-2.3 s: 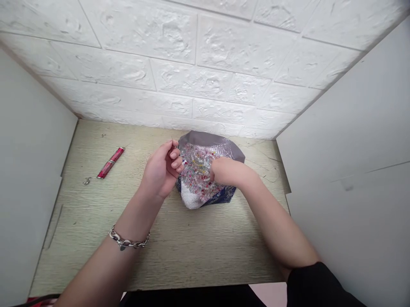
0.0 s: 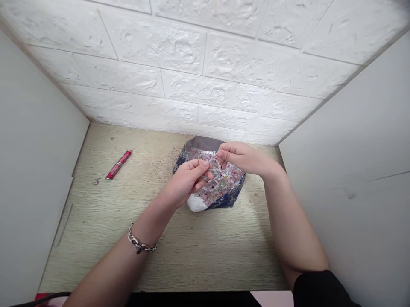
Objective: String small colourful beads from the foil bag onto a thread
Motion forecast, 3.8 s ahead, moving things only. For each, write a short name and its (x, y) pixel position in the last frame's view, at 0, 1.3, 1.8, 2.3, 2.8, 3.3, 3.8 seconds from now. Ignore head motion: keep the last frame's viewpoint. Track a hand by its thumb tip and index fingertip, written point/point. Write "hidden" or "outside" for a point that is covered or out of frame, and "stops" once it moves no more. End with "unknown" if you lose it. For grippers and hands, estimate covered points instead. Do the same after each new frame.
thin clear thread: (212, 164) (211, 165) (211, 165) (211, 166) (209, 164) (209, 159) (213, 151)
small pink bead: (220, 157) (214, 166) (214, 166) (213, 167) (210, 166) hidden hidden
left hand: (211, 163)/(210, 170) (214, 164)/(211, 168) (213, 164)/(210, 169) (214, 165)/(211, 170) (212, 163)/(213, 171) (207, 159)/(206, 171) (192, 152)/(201, 157)
right hand: (216, 156)/(221, 164) (215, 170)/(215, 164) (215, 171)/(214, 165) (214, 172)/(213, 166) (212, 168)/(211, 166) (209, 157)/(215, 166) (225, 140)/(229, 152)

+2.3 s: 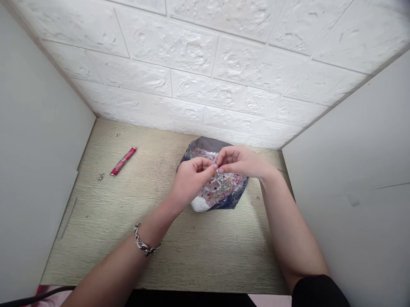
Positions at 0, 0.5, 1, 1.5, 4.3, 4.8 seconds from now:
thin clear thread: (217, 166) (215, 164) (215, 160) (220, 152) (214, 145) (209, 154)
left hand: (220, 166)/(216, 171) (218, 163)/(219, 171) (213, 160)/(212, 171) (198, 152)/(207, 157) (203, 153)/(205, 156) (200, 150)/(209, 163)
right hand: (219, 173)/(219, 167) (217, 169)/(216, 167) (216, 158)/(221, 167) (234, 141)/(237, 153) unknown

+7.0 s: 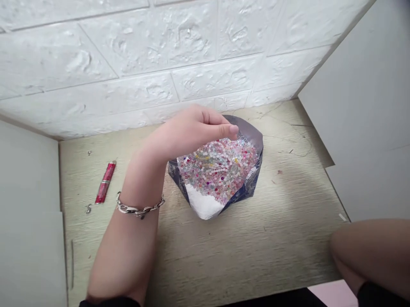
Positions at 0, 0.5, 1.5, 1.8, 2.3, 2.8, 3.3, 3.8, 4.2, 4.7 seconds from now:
thin clear thread: (239, 134) (223, 121) (217, 161) (222, 175) (228, 155) (200, 130) (196, 138) (198, 139) stops
left hand: (230, 133)/(228, 145) (223, 124)/(217, 137) (221, 166)/(213, 175) (227, 182)/(219, 189) (225, 158)/(219, 168) (197, 127)/(197, 145) (196, 135)/(197, 148) (198, 138)/(201, 148) stops

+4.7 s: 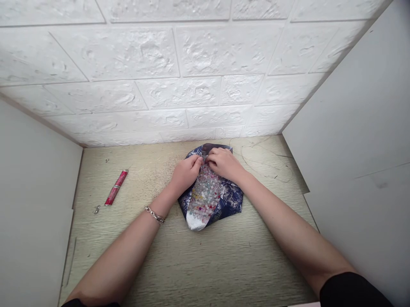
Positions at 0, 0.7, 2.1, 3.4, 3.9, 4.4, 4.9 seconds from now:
right hand: (210, 162)/(207, 164) (208, 162)/(206, 164) (208, 156)/(203, 155) (205, 160)/(200, 160) (205, 160)/(200, 160) (207, 152)/(207, 158) (209, 149)/(209, 158)

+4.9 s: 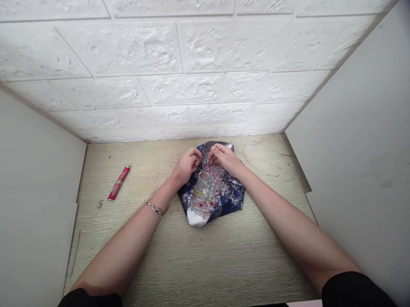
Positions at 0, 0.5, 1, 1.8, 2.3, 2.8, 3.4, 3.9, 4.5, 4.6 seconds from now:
left hand: (196, 159)/(201, 159) (204, 156)/(205, 161) (205, 158)/(207, 164) (205, 159)/(206, 166) (205, 159)/(204, 167) (205, 159)/(203, 168) (206, 158)/(201, 168) (205, 158)/(201, 168) (206, 155)/(201, 167) (204, 156)/(203, 162)
right hand: (210, 147)/(211, 156) (207, 153)/(207, 154) (208, 154)/(205, 151) (207, 156)/(203, 154) (207, 157)/(204, 154) (207, 158)/(204, 155) (206, 159)/(203, 156) (206, 159)/(203, 157) (207, 157)/(205, 158) (209, 154)/(208, 155)

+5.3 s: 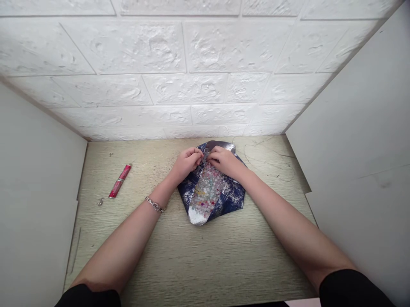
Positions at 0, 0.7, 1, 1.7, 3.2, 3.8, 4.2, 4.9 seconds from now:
right hand: (210, 160)/(206, 163) (213, 148)/(213, 155) (211, 149)/(210, 149) (210, 153)/(209, 150) (207, 156)/(207, 154) (207, 157)/(207, 155) (207, 157)/(206, 155) (205, 158)/(205, 160)

